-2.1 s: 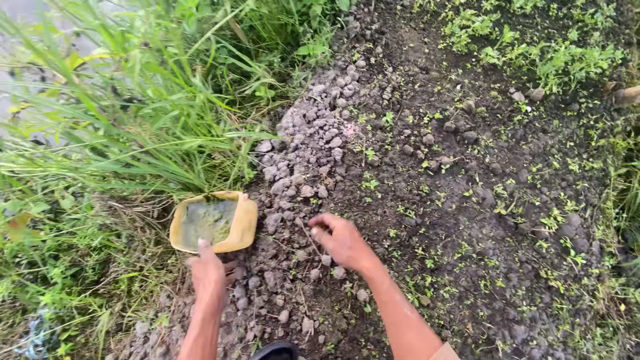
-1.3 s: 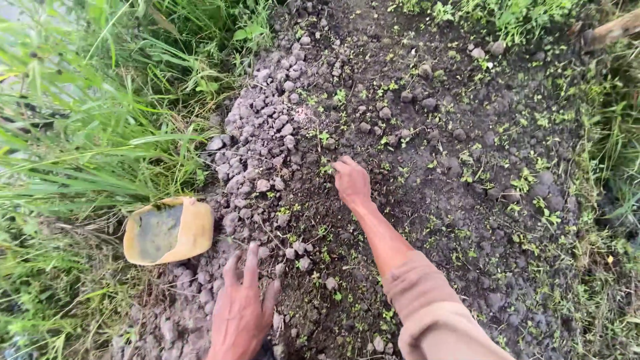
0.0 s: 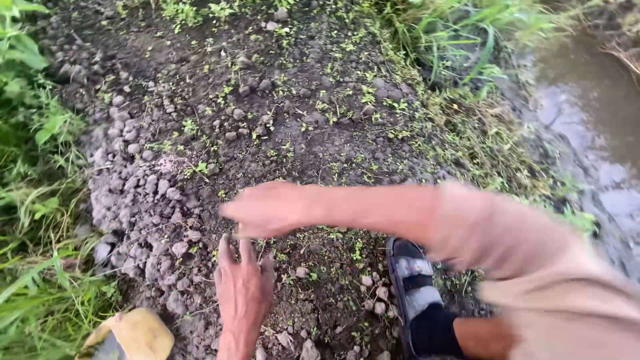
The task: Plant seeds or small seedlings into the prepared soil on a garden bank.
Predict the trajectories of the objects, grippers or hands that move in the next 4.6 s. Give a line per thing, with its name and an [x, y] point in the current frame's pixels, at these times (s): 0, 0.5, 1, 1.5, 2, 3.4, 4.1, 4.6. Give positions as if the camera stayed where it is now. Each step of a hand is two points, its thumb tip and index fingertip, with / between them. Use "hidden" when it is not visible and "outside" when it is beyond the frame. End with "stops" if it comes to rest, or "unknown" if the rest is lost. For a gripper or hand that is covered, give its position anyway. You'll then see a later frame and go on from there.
left hand: [268, 256]/[241, 231] [283, 266]/[254, 253] [255, 241]/[220, 222] [310, 287]/[263, 285] [299, 245]/[272, 255] [262, 225]/[262, 232] [220, 213]/[218, 221] [198, 255]/[190, 261]
right hand: [236, 234]/[242, 219] [404, 132]/[407, 118] [358, 112]/[359, 104] [308, 77]/[305, 76] [288, 128]/[279, 138] [264, 203]/[261, 204] [239, 198]/[240, 196] [202, 222]/[202, 222]

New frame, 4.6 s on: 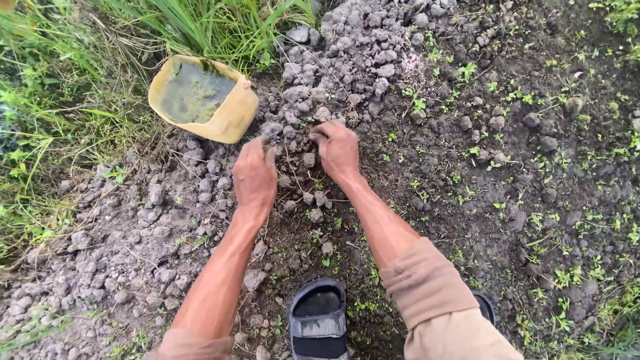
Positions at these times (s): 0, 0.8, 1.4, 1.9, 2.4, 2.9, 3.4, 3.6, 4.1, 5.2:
yellow cut-open plastic container: [203, 99] [203, 99] [203, 99] [203, 99] [215, 76] [213, 17] [205, 30] [171, 62] [144, 92] [114, 105]
left hand: [274, 148]/[265, 140] [244, 69]/[236, 69] [254, 167]/[230, 153] [267, 143]/[246, 141] [233, 96]/[248, 97] [260, 24]/[267, 32] [246, 45]/[253, 44] [209, 74]/[217, 67] [179, 91]/[190, 90] [111, 128]/[124, 126]
right hand: [313, 134]/[313, 133] [322, 78]/[307, 53] [329, 105]/[329, 101] [325, 131]/[329, 130] [342, 153]/[344, 155] [350, 150]/[351, 152] [367, 156]/[370, 157] [354, 162]/[356, 162] [317, 191]/[321, 191] [336, 205]/[339, 205]

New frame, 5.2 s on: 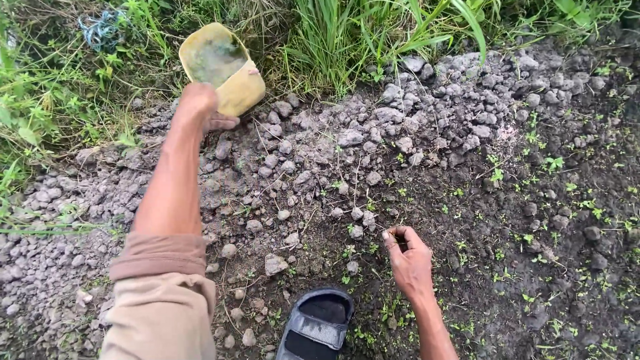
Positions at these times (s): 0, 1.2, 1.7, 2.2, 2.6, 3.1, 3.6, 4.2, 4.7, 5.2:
yellow cut-open plastic container: [222, 69] [107, 108] [106, 123] [110, 118] [117, 128] [113, 128] [114, 125] [38, 145] [62, 178] [59, 131]
left hand: [211, 89]/[218, 90] [93, 136]/[97, 144] [68, 124]/[59, 127] [75, 122]/[49, 109] [83, 152]/[83, 152] [106, 139]/[118, 148] [111, 139]/[133, 129] [89, 170]/[47, 144] [198, 175]/[162, 139] [186, 184]/[151, 157]
right hand: [387, 236]/[388, 237] [365, 235]/[370, 234] [351, 232]/[354, 228] [350, 232]/[356, 228] [347, 231]/[353, 227] [350, 239]/[355, 239] [354, 237]/[359, 233] [345, 230]/[348, 226] [335, 220]/[343, 215] [328, 227]/[335, 223]

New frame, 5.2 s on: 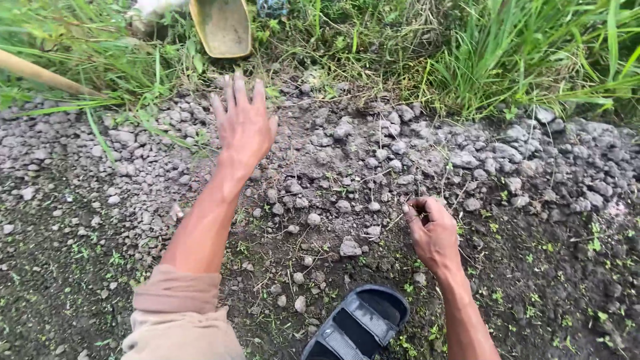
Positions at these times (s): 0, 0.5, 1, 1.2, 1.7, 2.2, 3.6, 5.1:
left hand: [277, 118]/[256, 78] [268, 175]/[254, 157] [311, 200]/[304, 182] [313, 182]/[308, 167] [318, 166]/[323, 169] [330, 164]/[335, 161] [351, 133]/[347, 132] [377, 261]/[383, 230]
right hand: [405, 209]/[410, 208] [414, 210]/[411, 202] [345, 177]/[346, 167] [341, 182]/[337, 178] [395, 176]/[390, 179] [404, 194]/[399, 189] [372, 140]/[379, 130] [404, 185]/[424, 154]

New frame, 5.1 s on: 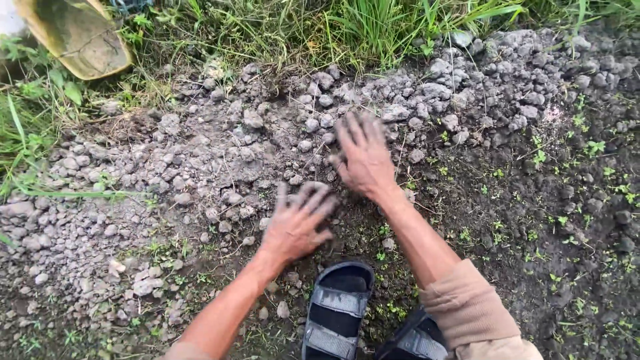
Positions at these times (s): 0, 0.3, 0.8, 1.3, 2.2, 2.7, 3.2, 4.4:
left hand: [331, 235]/[329, 203] [240, 166]/[223, 142] [350, 135]/[358, 120] [356, 133]/[334, 117] [368, 173]/[371, 166] [372, 171]/[377, 161] [386, 144]/[372, 128] [311, 155]/[294, 140]
right hand: [332, 154]/[341, 118] [329, 191]/[323, 178] [390, 124]/[391, 122] [371, 130]/[383, 123] [399, 192]/[399, 186] [394, 172]/[389, 163] [409, 157]/[412, 157] [436, 120]/[438, 126]

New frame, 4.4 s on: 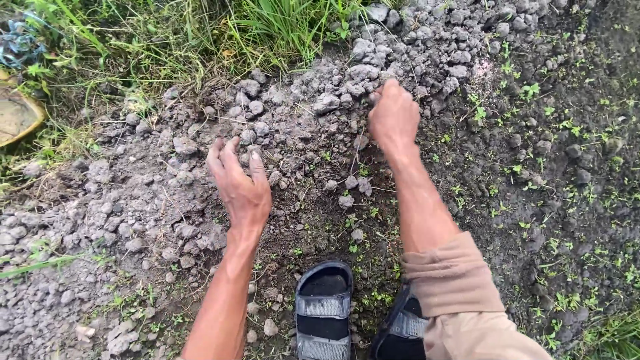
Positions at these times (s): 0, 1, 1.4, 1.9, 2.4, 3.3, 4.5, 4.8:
left hand: [252, 152]/[233, 140] [354, 180]/[349, 169] [365, 206]/[369, 180] [382, 206]/[384, 176] [332, 179]/[321, 148] [337, 183]/[324, 149] [371, 117]/[367, 120] [191, 73]/[194, 74]
right hand: [377, 91]/[381, 96] [376, 174]/[368, 165] [400, 157]/[404, 157] [405, 155]/[403, 150] [385, 122]/[399, 123] [379, 101]/[380, 104] [423, 118]/[422, 124] [373, 104]/[354, 90]

